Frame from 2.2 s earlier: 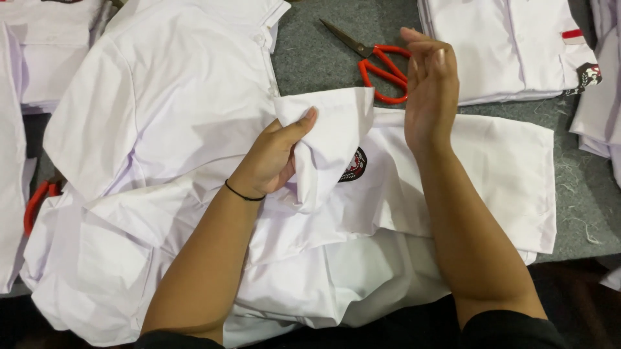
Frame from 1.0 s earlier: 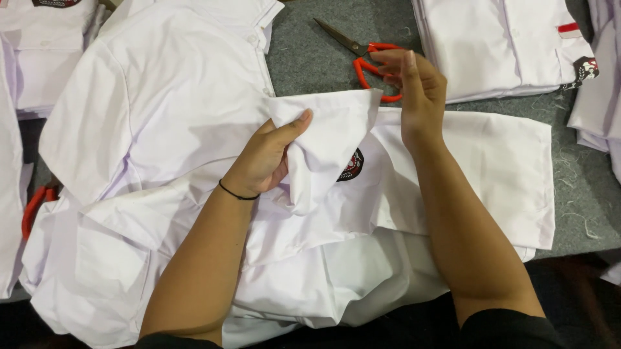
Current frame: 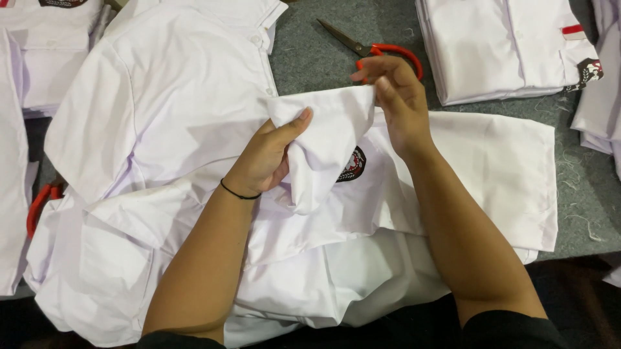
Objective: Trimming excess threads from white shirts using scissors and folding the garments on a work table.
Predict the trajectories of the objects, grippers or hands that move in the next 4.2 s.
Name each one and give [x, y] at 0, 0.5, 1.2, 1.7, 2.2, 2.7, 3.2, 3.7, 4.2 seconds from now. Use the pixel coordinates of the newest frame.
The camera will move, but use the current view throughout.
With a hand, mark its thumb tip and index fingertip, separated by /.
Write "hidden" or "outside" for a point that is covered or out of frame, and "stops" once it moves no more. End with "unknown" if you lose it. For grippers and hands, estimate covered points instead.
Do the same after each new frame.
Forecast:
left hand: [309, 112]/[325, 116] [310, 112]/[326, 120] [313, 113]/[328, 120] [314, 117]/[326, 119] [314, 117]/[328, 109] [307, 106]/[310, 112] [271, 95]/[266, 96] [269, 87]/[269, 77] [345, 106]/[352, 74]
right hand: [378, 80]/[364, 65] [373, 77]/[391, 44] [325, 124]/[355, 60] [331, 118]/[357, 61] [345, 110]/[354, 84] [387, 79]/[377, 79] [367, 100]/[377, 91] [372, 93]/[374, 80] [355, 100]/[368, 82]

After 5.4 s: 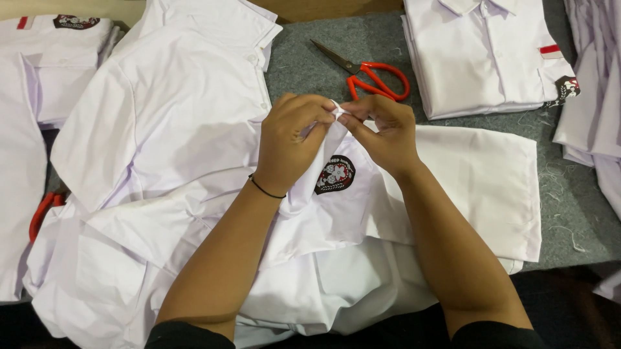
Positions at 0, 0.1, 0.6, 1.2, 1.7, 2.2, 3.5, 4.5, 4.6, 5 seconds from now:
red-handled scissors: [358, 72] [358, 72] [358, 72] [358, 72] [358, 72] [358, 72] [358, 74] [371, 76] [350, 85] [348, 130]
left hand: [329, 112]/[332, 123] [331, 116]/[334, 123] [338, 113]/[329, 99] [335, 109]/[334, 109] [334, 110]/[330, 113] [342, 113]/[330, 99] [325, 108]/[326, 112] [290, 95]/[286, 95] [284, 93]/[279, 91] [282, 97]/[281, 93]
right hand: [341, 117]/[344, 104] [341, 116]/[344, 105] [343, 113]/[345, 106] [342, 113]/[345, 106] [341, 115]/[343, 107] [342, 113]/[345, 104] [367, 107]/[381, 82] [384, 128]/[343, 96] [379, 131]/[334, 119] [334, 158]/[343, 144]

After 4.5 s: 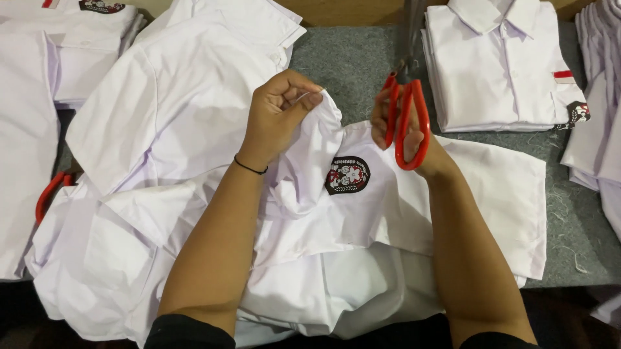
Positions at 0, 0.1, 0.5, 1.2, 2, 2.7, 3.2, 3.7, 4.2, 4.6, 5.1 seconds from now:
red-handled scissors: [404, 82] [385, 89] [371, 133] [364, 130] [362, 128] [364, 130] [366, 128] [396, 97] [379, 118] [362, 131] [362, 132]
right hand: [415, 134]/[372, 100] [414, 135]/[363, 121] [356, 160]/[366, 147] [362, 147]/[368, 150] [357, 149]/[375, 146] [356, 144]/[382, 148] [353, 139]/[379, 146] [372, 116]/[402, 109] [366, 143]/[372, 125] [361, 161]/[365, 152] [358, 162]/[373, 151]

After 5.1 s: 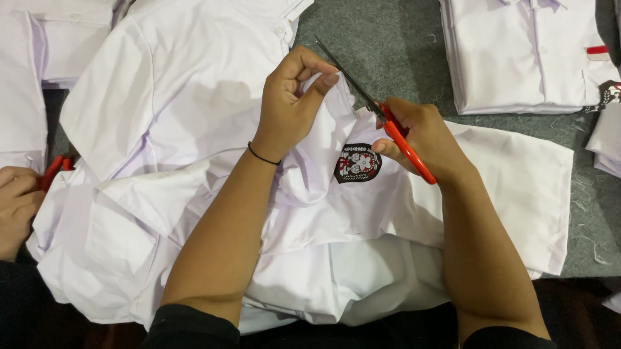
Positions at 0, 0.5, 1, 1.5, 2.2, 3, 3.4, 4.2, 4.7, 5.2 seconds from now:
right hand: [374, 148]/[388, 135] [361, 153]/[390, 121] [362, 154]/[382, 110] [362, 155]/[386, 107] [359, 154]/[388, 112] [365, 156]/[400, 133] [378, 150]/[379, 138] [382, 148]/[375, 137] [385, 137]/[382, 141] [382, 138]/[388, 142]

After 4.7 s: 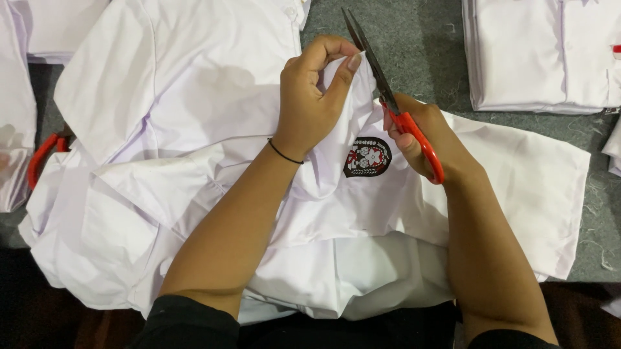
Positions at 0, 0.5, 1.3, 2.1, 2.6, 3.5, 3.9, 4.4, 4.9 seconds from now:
white shirt with badge: [371, 191] [371, 192] [371, 191] [368, 190] [369, 190] [369, 190] [369, 190] [373, 194] [379, 203]
red-handled scissors: [393, 105] [393, 104] [396, 102] [393, 103] [394, 104] [389, 102] [390, 100] [417, 75] [406, 49]
left hand: [355, 58]/[354, 56] [355, 57]/[353, 58] [355, 56]/[359, 56] [350, 54]/[353, 54] [350, 51]/[353, 53] [349, 51]/[351, 46] [348, 51]/[354, 46] [351, 50]/[355, 46] [332, 63]/[337, 53]
right hand: [406, 133]/[396, 136] [402, 133]/[403, 137] [406, 143]/[401, 128] [401, 145]/[400, 127] [400, 137]/[401, 132] [390, 131]/[399, 130] [388, 130]/[397, 129] [408, 92]/[428, 78] [403, 74]/[419, 52]

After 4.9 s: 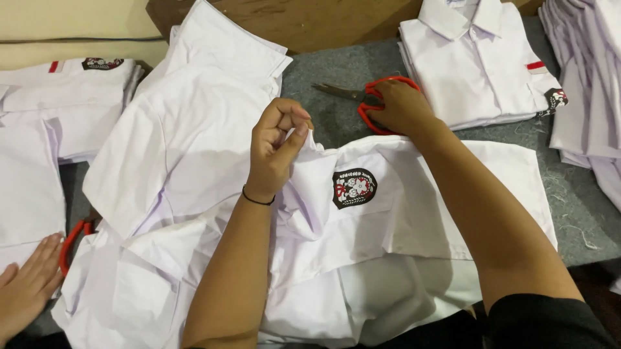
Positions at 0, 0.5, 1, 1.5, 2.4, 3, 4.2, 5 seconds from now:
left hand: [302, 123]/[304, 116] [312, 151]/[321, 131] [320, 166]/[327, 146] [322, 167]/[319, 155] [320, 168]/[321, 160] [315, 157]/[317, 151] stops
right hand: [367, 116]/[376, 97] [334, 165]/[328, 152] [337, 152]/[333, 151] [330, 156]/[330, 156] [389, 106]/[386, 116] [380, 150]/[381, 136] [383, 151]/[384, 145] [408, 138]/[408, 139]

